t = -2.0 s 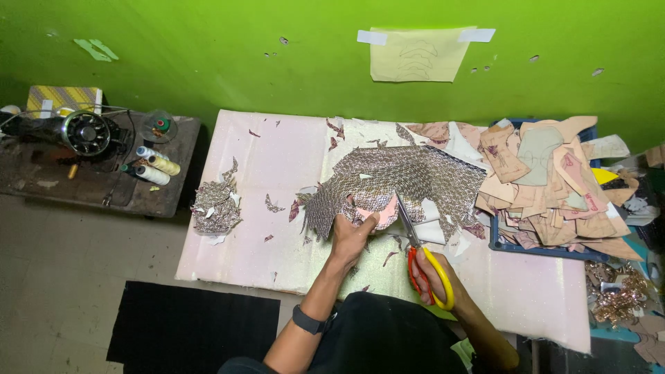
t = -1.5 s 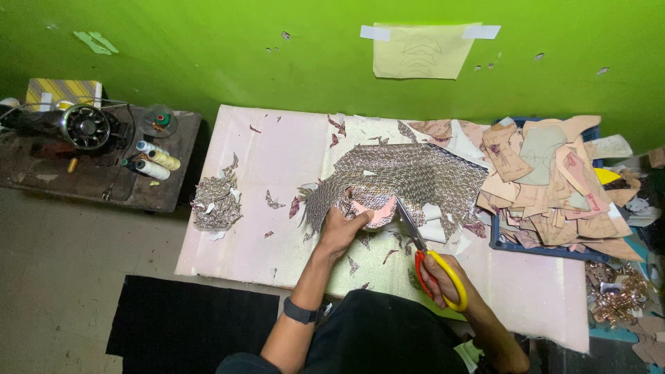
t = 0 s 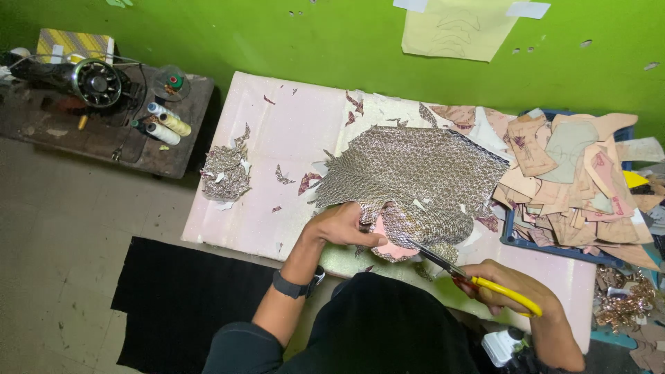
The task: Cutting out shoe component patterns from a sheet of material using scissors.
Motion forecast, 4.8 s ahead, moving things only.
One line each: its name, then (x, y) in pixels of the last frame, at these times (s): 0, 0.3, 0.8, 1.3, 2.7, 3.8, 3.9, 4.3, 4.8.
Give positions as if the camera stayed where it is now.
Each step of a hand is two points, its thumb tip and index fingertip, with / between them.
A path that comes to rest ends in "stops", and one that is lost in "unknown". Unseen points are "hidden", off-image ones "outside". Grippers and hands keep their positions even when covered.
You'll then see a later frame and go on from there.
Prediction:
pink scalloped pattern template: (389, 245) (388, 248) (389, 251) (390, 253) (394, 261) (400, 260) (400, 260) (406, 259) (414, 253)
left hand: (381, 244)/(381, 226) (382, 244)/(399, 212) (381, 250)/(399, 208) (381, 253)/(396, 209) (384, 260)/(404, 215) (390, 258)/(403, 213) (389, 256)/(405, 212) (394, 257)/(410, 213) (402, 251)/(406, 206)
right hand: (479, 295)/(474, 296) (486, 294)/(484, 295) (476, 302)/(469, 282) (480, 305)/(482, 286) (482, 313)/(472, 288) (475, 295)/(467, 283) (463, 288)/(464, 283) (473, 298)/(459, 284) (450, 280)/(460, 285)

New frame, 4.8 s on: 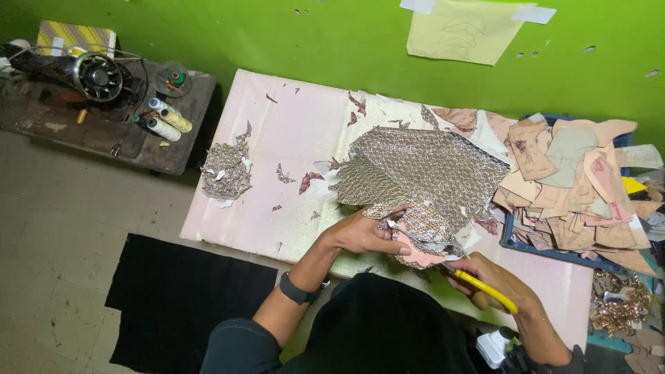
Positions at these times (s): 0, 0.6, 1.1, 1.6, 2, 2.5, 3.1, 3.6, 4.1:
scissors with yellow and red handles: (459, 274) (457, 269) (453, 266) (451, 263) (451, 251) (472, 225) (605, 220) outside outside
patterned metallic material sheet: (422, 184) (419, 176) (419, 175) (419, 174) (424, 167) (435, 197) stops
pink scalloped pattern template: (417, 255) (424, 246) (432, 247) (435, 249) (438, 246) (426, 218) (544, 220) outside outside
left hand: (405, 252)/(409, 207) (414, 247)/(416, 199) (420, 249)/(425, 214) (422, 252)/(425, 209) (431, 248)/(429, 169) (418, 224)/(396, 157) (546, 225)/(520, 143) outside outside
right hand: (451, 282)/(461, 287) (467, 285)/(452, 280) (449, 257)/(449, 280) (472, 295)/(451, 278) (447, 266)/(449, 265) (458, 242)/(461, 240) (544, 220)/(566, 217) outside outside

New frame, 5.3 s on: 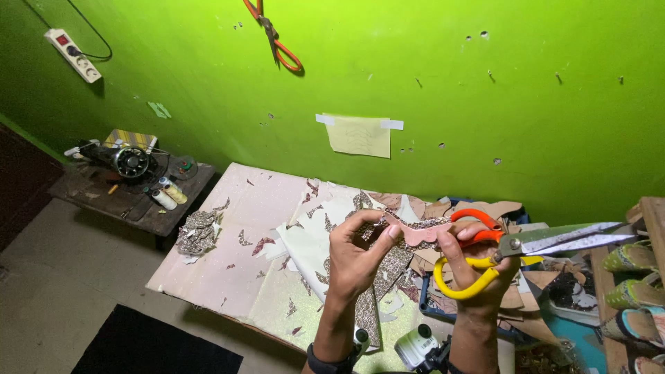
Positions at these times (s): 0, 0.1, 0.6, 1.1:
left hand: (396, 229)/(393, 221) (397, 227)/(395, 219) (405, 232)/(402, 221) (412, 241)/(405, 223)

